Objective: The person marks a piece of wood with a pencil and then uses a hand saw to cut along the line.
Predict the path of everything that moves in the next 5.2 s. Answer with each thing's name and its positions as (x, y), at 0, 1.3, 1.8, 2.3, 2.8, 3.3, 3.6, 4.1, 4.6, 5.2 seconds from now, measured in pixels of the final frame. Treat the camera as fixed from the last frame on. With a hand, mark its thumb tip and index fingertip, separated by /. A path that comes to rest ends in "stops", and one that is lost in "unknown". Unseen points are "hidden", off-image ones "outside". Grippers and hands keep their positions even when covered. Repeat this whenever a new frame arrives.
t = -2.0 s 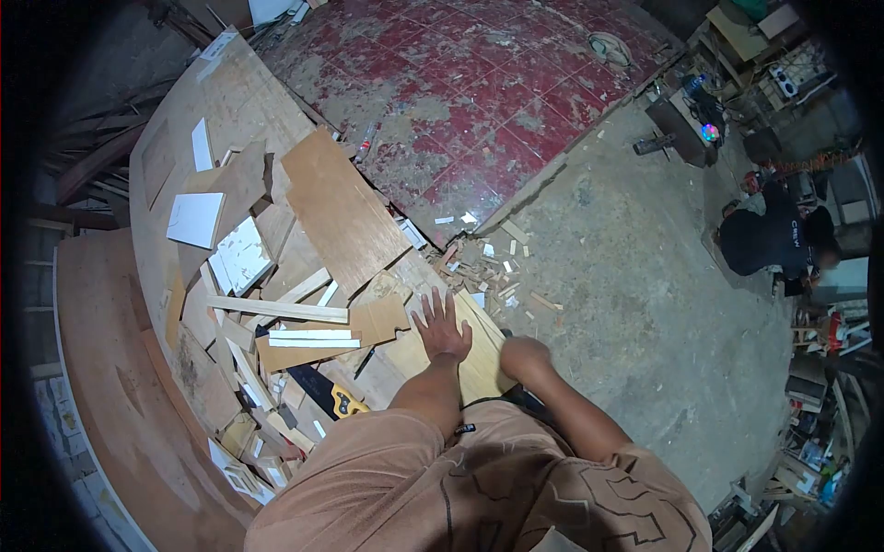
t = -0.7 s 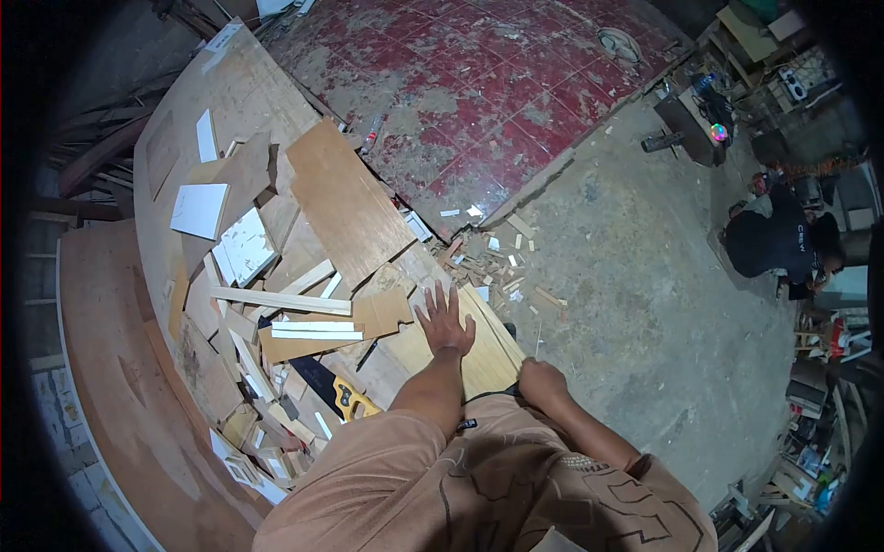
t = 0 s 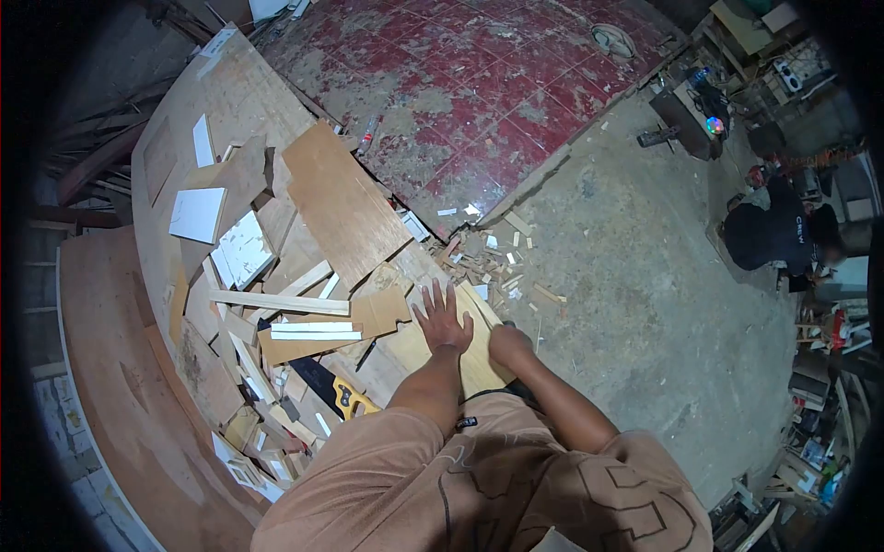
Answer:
small thin-bladed cutter: hidden hidden (490, 309) (505, 325) (515, 336) (524, 347) (490, 316) (495, 317) (501, 317) (505, 325)
left hand: (465, 314)/(447, 282) (481, 330)/(450, 282) (490, 337)/(444, 283) (483, 339)/(446, 283) unknown
right hand: (500, 346)/(503, 344) (503, 351)/(507, 350) (487, 327)/(492, 320) (502, 341)/(506, 337) (519, 359)/(522, 353) (520, 365)/(525, 357) (492, 338)/(498, 330) (499, 338)/(502, 332) (502, 340)/(506, 334) (503, 343)/(508, 339)

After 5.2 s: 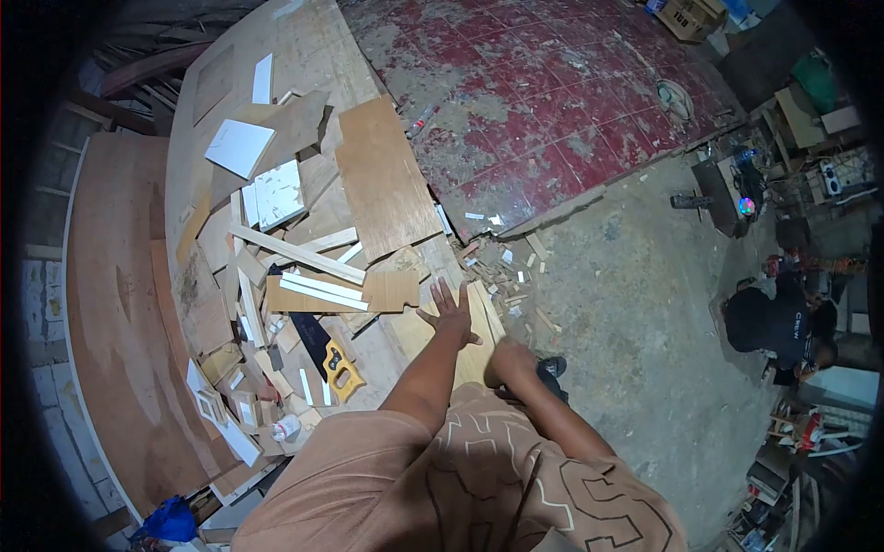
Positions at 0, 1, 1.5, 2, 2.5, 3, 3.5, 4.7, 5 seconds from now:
small thin-bladed cutter: (504, 335) (495, 313) (494, 311) hidden hidden hidden hidden hidden hidden
right hand: (499, 351)/(504, 349) (491, 337)/(496, 334) (490, 337)/(493, 335) (487, 344)/(493, 334) (504, 363)/(507, 357) (510, 364)/(512, 363) (510, 370)/(513, 369) (504, 370)/(508, 366) (488, 346)/(494, 340)

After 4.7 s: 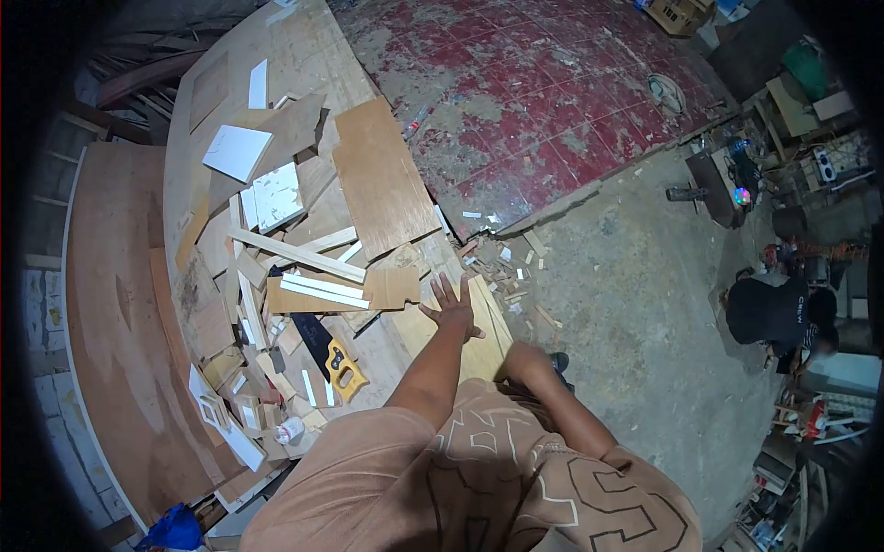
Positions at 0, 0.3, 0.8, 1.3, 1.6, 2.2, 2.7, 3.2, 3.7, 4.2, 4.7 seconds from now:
small thin-bladed cutter: hidden hidden hidden hidden hidden hidden hidden (493, 306) (524, 348) (519, 347) hidden
right hand: (508, 362)/(511, 359) (491, 340)/(496, 334) (488, 332)/(493, 323) (509, 359)/(512, 355) (501, 346)/(503, 342) (505, 352)/(506, 347) (518, 353)/(522, 347) (489, 330)/(496, 322) (524, 368)/(529, 366) (515, 366)/(518, 363) (507, 349)/(509, 348)

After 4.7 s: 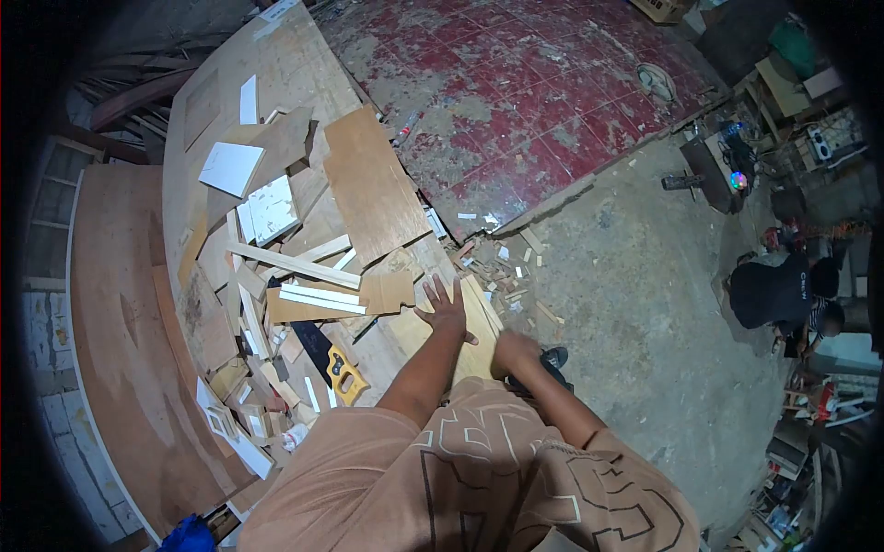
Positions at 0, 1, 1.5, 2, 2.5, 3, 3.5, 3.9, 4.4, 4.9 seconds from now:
small thin-bladed cutter: hidden hidden hidden (523, 349) (490, 308) hidden hidden hidden (522, 354) (521, 340)
right hand: (503, 347)/(506, 346) (494, 342)/(497, 337) (506, 361)/(511, 356) (521, 364)/(525, 358) (488, 322)/(491, 322) (493, 335)/(495, 331) (497, 368)/(501, 366) (508, 348)/(512, 347) (518, 366)/(521, 364) (515, 351)/(515, 351)

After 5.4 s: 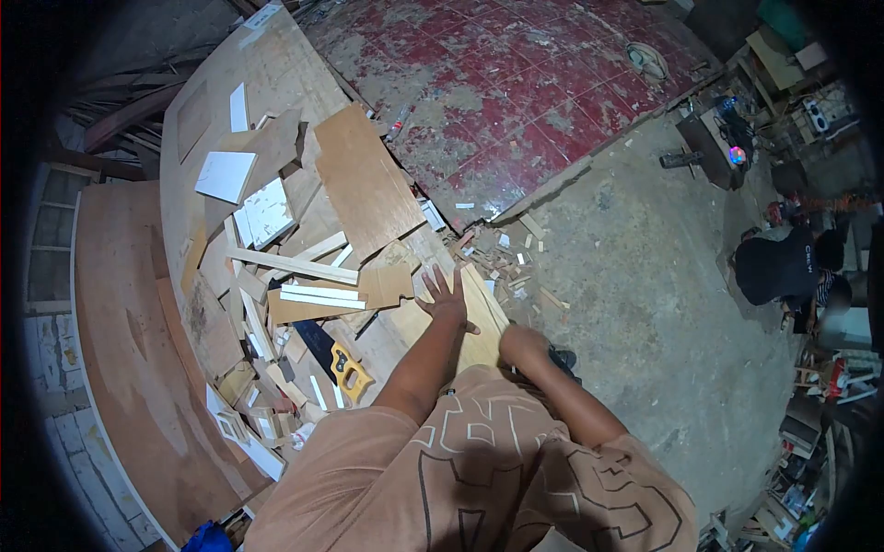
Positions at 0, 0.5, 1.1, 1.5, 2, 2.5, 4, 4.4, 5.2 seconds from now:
left hand: (478, 334)/(453, 267) (479, 333)/(452, 265) (480, 334)/(462, 267) (478, 334)/(453, 269) (467, 273)/(453, 252) stops
right hand: (507, 344)/(509, 339) (499, 338)/(501, 331) (513, 348)/(514, 343) (499, 326)/(502, 319) (496, 322)/(498, 322) (492, 321)/(494, 323) (507, 347)/(510, 348) (491, 318)/(493, 318) (510, 354)/(515, 350)

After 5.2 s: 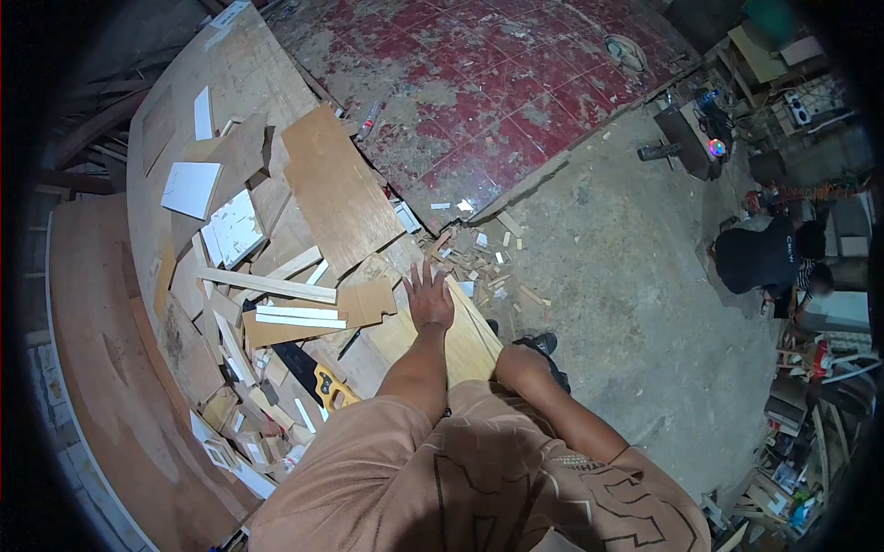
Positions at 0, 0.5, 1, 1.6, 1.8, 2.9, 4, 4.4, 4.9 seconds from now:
small thin-bladed cutter: hidden hidden (483, 322) (503, 347) (509, 355) (508, 350) (491, 339) hidden hidden
right hand: (502, 369)/(506, 364) (501, 364)/(503, 359) (481, 341)/(485, 338) (485, 345)/(490, 339) (508, 374)/(514, 369) (504, 366)/(506, 361) (492, 356)/(498, 351) (479, 332)/(481, 331) (485, 339)/(487, 339)

